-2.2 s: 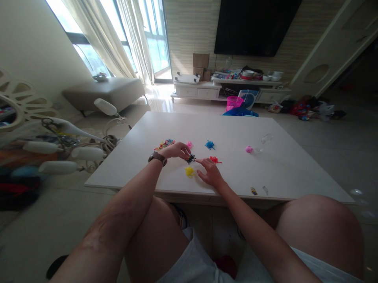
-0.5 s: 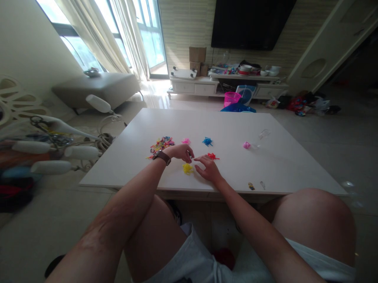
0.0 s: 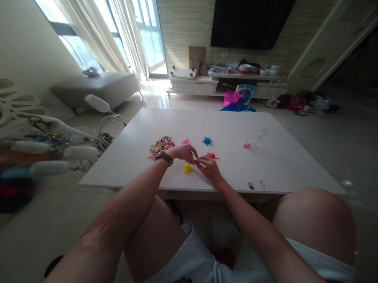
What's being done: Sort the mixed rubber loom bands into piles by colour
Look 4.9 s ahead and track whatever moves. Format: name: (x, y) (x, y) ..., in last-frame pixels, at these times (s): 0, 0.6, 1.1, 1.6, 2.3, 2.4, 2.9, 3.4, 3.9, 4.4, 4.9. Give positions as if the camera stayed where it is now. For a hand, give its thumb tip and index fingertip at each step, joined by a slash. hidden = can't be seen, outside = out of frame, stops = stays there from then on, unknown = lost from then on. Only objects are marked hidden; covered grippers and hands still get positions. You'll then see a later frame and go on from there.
left hand: (195, 166)/(198, 160) (194, 161)/(195, 156) (197, 160)/(198, 154) (197, 158)/(198, 153) (163, 145)/(163, 142) (164, 149)/(164, 145) (163, 145)/(162, 144) (163, 143)/(161, 145) (163, 149)/(163, 148) stops
right hand: (197, 163)/(193, 163) (215, 154)/(214, 156) (207, 162)/(203, 158) (204, 166)/(198, 157) (208, 155)/(206, 150) (207, 158)/(204, 154) (207, 159)/(204, 156) stops

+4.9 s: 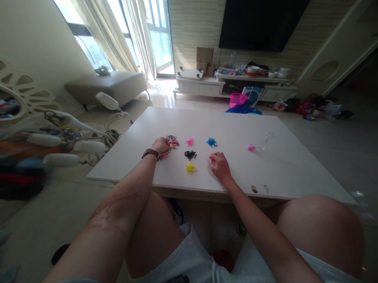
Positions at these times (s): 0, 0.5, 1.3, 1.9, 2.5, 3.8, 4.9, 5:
small bunch of mixed loom bands: hidden hidden hidden (172, 143) (199, 153) (201, 152) (195, 156) (195, 156)
left hand: (169, 150)/(170, 148) (169, 148)/(169, 147) (171, 143)/(169, 142) (177, 144)/(174, 143) (202, 152)/(200, 151) (204, 149)/(202, 149) (192, 164)/(195, 164) (192, 165)/(195, 164)
right hand: (211, 160)/(208, 159) (212, 160)/(208, 159) (212, 160)/(208, 160) (211, 160)/(208, 159) (205, 167)/(200, 156) (206, 167)/(203, 154) (211, 161)/(207, 153) (211, 161)/(207, 154)

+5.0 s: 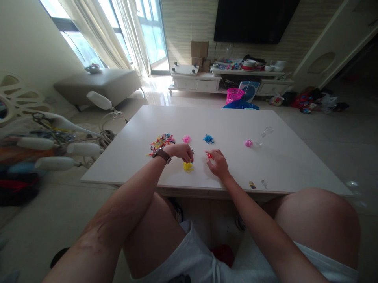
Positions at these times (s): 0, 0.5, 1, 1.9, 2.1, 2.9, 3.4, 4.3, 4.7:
blue loom band: hidden hidden hidden hidden hidden (202, 158) (205, 158) (214, 138) hidden
left hand: (189, 163)/(193, 162) (189, 164)/(191, 163) (189, 163)/(193, 161) (190, 162)/(191, 159) (192, 161)/(192, 158) (198, 162)/(200, 160) (192, 165)/(194, 165) (192, 165)/(194, 164) (187, 157)/(192, 157)
right hand: (208, 159)/(204, 151) (208, 159)/(204, 153) (208, 159)/(204, 154) (208, 159)/(204, 155) (207, 160)/(204, 156) (205, 159)/(203, 159) (207, 157)/(205, 158) (216, 138)/(215, 139) (218, 138)/(214, 138)

